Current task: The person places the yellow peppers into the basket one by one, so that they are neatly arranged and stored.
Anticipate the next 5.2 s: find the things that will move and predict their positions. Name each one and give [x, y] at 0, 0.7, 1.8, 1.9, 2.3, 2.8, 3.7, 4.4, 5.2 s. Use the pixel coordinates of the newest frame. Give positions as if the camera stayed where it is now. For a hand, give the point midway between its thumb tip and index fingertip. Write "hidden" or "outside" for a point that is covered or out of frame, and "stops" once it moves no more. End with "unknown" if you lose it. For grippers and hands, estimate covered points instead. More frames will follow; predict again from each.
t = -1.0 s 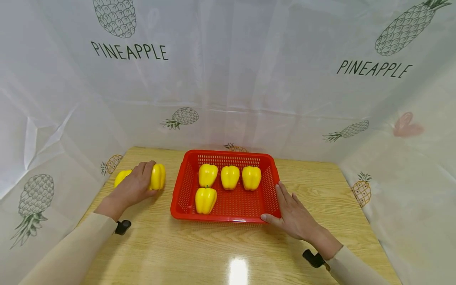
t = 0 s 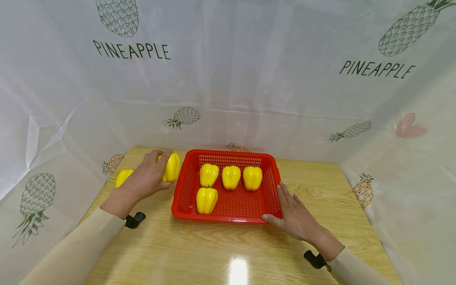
yellow bell pepper: [170, 167] [189, 170] [222, 184] [224, 185] [228, 190] [229, 194] [230, 198] stops
left hand: [169, 168] [190, 171] [224, 186] [226, 187] [230, 193] [231, 196] [234, 202] [234, 203] [238, 199]

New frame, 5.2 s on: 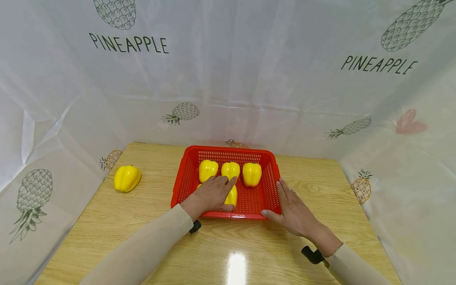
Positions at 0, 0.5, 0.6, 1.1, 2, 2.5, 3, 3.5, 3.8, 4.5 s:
left hand: [237, 195] [236, 198] [236, 198] [236, 198] [233, 189] [206, 174] [166, 169] [132, 172] [129, 179] [131, 180]

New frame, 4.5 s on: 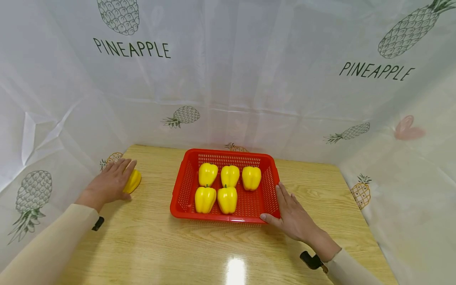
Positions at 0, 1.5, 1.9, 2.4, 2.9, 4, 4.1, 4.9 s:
yellow bell pepper: [132, 180] [131, 180] [132, 180] [138, 174] [149, 166] [184, 163] [188, 164] [225, 175]
left hand: [130, 182] [129, 183] [129, 181] [135, 178] [146, 169] [183, 165] [187, 166] [226, 177]

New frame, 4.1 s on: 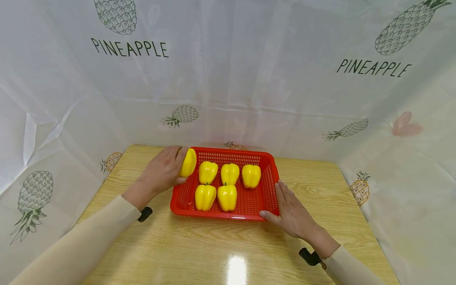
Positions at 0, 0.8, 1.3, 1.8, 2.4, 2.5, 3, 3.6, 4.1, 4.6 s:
yellow bell pepper: [187, 162] [223, 173] [243, 180] [255, 187] [258, 195] [258, 195] [258, 199] [257, 199] [258, 199] hidden
left hand: [187, 165] [225, 175] [245, 181] [258, 189] [262, 197] stops

